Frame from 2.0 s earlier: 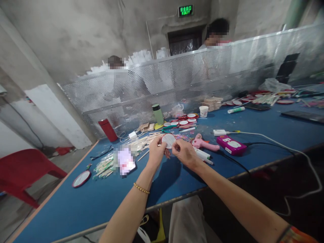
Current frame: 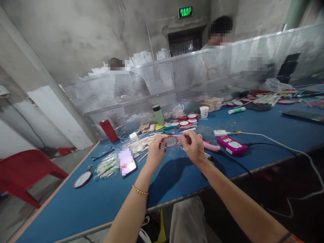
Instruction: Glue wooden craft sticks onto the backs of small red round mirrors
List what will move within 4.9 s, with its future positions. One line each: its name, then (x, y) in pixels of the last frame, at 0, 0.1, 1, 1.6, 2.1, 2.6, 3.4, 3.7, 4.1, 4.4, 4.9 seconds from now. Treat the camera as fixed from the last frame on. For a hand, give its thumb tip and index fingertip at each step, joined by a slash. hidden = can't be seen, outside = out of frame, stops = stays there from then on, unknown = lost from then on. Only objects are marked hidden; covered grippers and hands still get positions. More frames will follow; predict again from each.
small red round mirror: (171, 141) (171, 142) (170, 146) (170, 146) (171, 146) (170, 145) (171, 144) (173, 144) (173, 145) (173, 147) (164, 155)
left hand: (165, 143)/(168, 140) (163, 142)/(167, 142) (163, 144)/(167, 147) (163, 145)/(167, 148) (165, 143)/(169, 146) (163, 143)/(168, 145) (169, 150)/(169, 149) (172, 146)/(171, 145) (173, 145)/(171, 148) (173, 144)/(168, 149) (161, 151)/(161, 154)
right hand: (180, 136)/(180, 139) (180, 137)/(177, 137) (169, 151)/(168, 150) (170, 150)/(167, 150) (169, 149)/(169, 149) (170, 149)/(169, 150) (177, 138)/(176, 142) (177, 140)/(178, 143) (177, 140)/(178, 143) (176, 142)/(177, 145) (183, 134)/(183, 137)

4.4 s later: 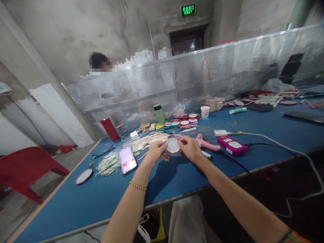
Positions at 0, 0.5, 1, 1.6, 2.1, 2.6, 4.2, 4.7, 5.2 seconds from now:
small red round mirror: (173, 146) (165, 153) (163, 151) stops
wooden craft stick: hidden hidden hidden hidden hidden hidden (187, 135) (193, 135) (193, 135)
pink hot glue gun: (207, 143) (207, 143) (207, 143) (207, 143) (207, 143) (207, 143) (206, 139) stops
left hand: (173, 143)/(169, 148) (161, 150)/(161, 153) (156, 147)/(156, 149) (146, 136)/(148, 138) (148, 129)/(151, 131) (152, 130)/(153, 131) (185, 140)/(184, 144) (193, 142)/(191, 145) unknown
right hand: (177, 142)/(178, 144) (184, 134)/(184, 136) (184, 134)/(183, 137) (183, 134)/(183, 136) (181, 136)/(180, 138) (166, 165)/(166, 169) (206, 145)/(210, 145) (211, 142)/(211, 146) (212, 140)/(211, 143)

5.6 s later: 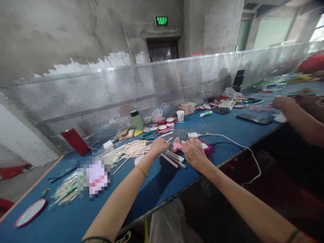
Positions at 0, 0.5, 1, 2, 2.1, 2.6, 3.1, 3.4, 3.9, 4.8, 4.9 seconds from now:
wooden craft stick: (170, 140) (158, 141) (152, 145) (150, 147) (152, 148) (153, 152) (149, 147) (153, 148) (157, 148) (163, 154) (163, 154)
white marker: hidden hidden hidden (168, 159) (167, 159) (171, 149) (161, 138) (164, 138) (177, 160) (177, 165) (177, 165)
left hand: (168, 144)/(166, 150) (161, 145)/(161, 150) (153, 148)/(156, 150) (156, 149)/(156, 152) (159, 149)/(158, 155) (160, 153)/(158, 159) (157, 149)/(158, 153) (162, 149)/(160, 154) (156, 158)/(158, 160) (168, 162)/(166, 162) (169, 163)/(168, 163)
right hand: (184, 147)/(184, 150) (204, 149)/(203, 152) (170, 158)/(172, 160) (168, 160)/(170, 163) (167, 160)/(169, 164) (163, 150)/(164, 150) (153, 142)/(157, 145) (156, 141)/(160, 145) (184, 158)/(184, 160) (182, 161)/(184, 161) (183, 161)/(185, 161)

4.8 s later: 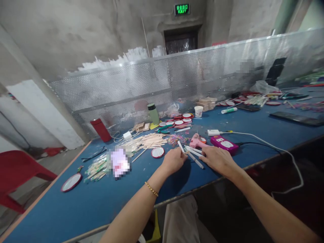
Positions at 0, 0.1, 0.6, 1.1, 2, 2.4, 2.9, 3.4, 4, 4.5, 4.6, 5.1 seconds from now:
wooden craft stick: (181, 147) (181, 147) (181, 143) (167, 138) hidden hidden (179, 154) (180, 157) stops
white marker with green end: (195, 152) (196, 152) (201, 152) (179, 142) (178, 142) (192, 138) (193, 140) (192, 145) stops
left hand: (185, 156)/(183, 156) (187, 157)/(185, 157) (183, 147)/(182, 152) (176, 137)/(181, 143) (178, 139)/(176, 144) (176, 138)/(180, 140) (181, 143)/(178, 141) (184, 145)/(180, 143) (185, 147)/(180, 143) stops
right hand: (201, 156)/(203, 157) (202, 156)/(204, 157) (210, 157)/(213, 158) (181, 149)/(184, 148) (183, 143)/(173, 133) (185, 138)/(181, 135) (185, 136)/(183, 136) (181, 139)/(180, 143) stops

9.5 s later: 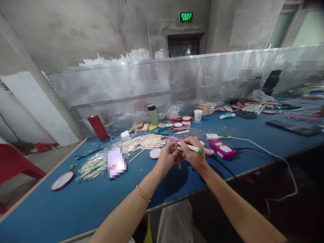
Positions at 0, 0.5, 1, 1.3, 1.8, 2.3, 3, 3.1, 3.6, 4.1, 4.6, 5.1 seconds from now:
wooden craft stick: (179, 161) (178, 159) (176, 160) (174, 167) (173, 167) (171, 163) (172, 165) (171, 163) stops
white marker with green end: (191, 147) (190, 146) (189, 149) (192, 156) (184, 161) (185, 157) (183, 159) stops
left hand: (184, 150)/(180, 145) (183, 149)/(178, 146) (178, 156)/(176, 153) (178, 158)/(175, 160) (177, 160)/(173, 159) (176, 161)/(173, 159) (177, 159)/(175, 159) stops
right hand: (181, 141)/(181, 145) (181, 140)/(181, 144) (178, 143)/(179, 147) (180, 151)/(180, 152) (175, 156)/(176, 160) (174, 152)/(175, 155) (173, 154)/(172, 156) stops

